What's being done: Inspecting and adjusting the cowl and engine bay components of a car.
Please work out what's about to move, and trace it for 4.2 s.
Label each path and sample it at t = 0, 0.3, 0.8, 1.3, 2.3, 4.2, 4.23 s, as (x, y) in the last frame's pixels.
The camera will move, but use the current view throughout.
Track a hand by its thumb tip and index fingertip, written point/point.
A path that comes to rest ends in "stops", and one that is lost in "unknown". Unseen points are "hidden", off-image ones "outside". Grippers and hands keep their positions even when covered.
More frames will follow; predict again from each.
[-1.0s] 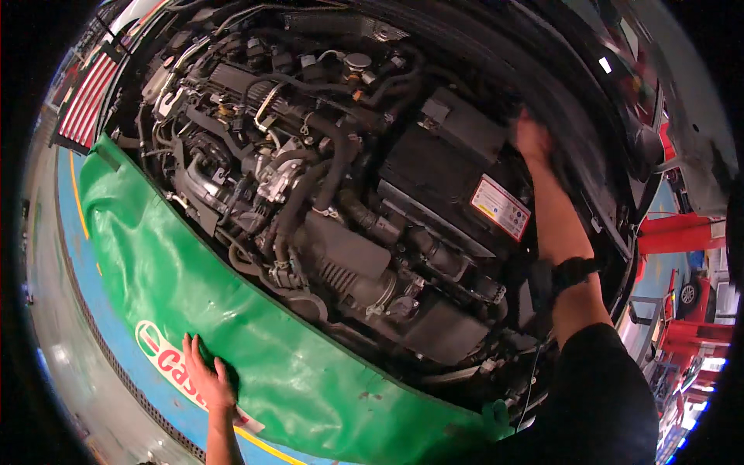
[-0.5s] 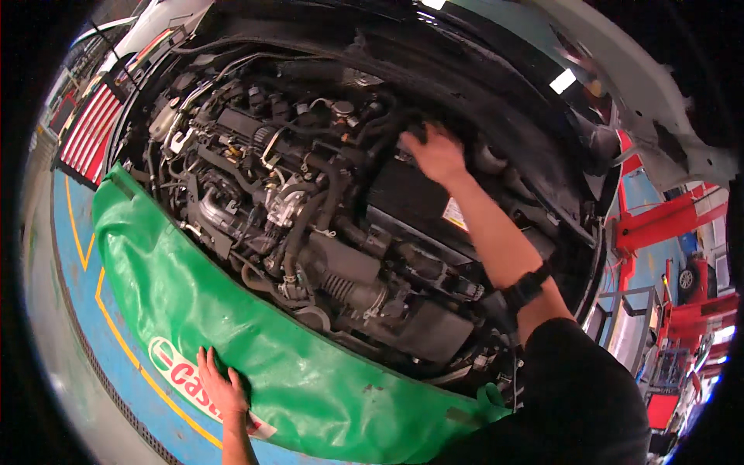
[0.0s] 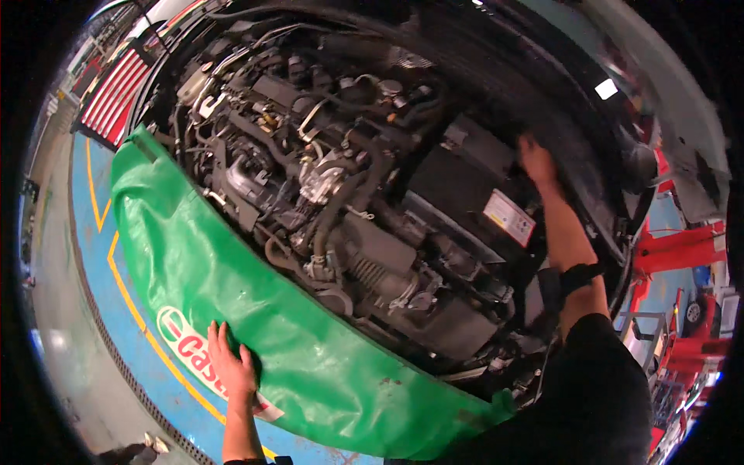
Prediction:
left hand: (240, 350)/(222, 325) (239, 353)/(221, 327) (241, 350)/(222, 324) (241, 351)/(223, 326) (235, 343)/(217, 319) (259, 335)/(232, 310) (253, 344)/(227, 318)
right hand: (519, 140)/(529, 139) (527, 129)/(542, 124) (505, 144)/(519, 138) (439, 111)/(462, 96) (499, 187)/(519, 163) (417, 362)/(443, 329) (410, 370)/(436, 338)

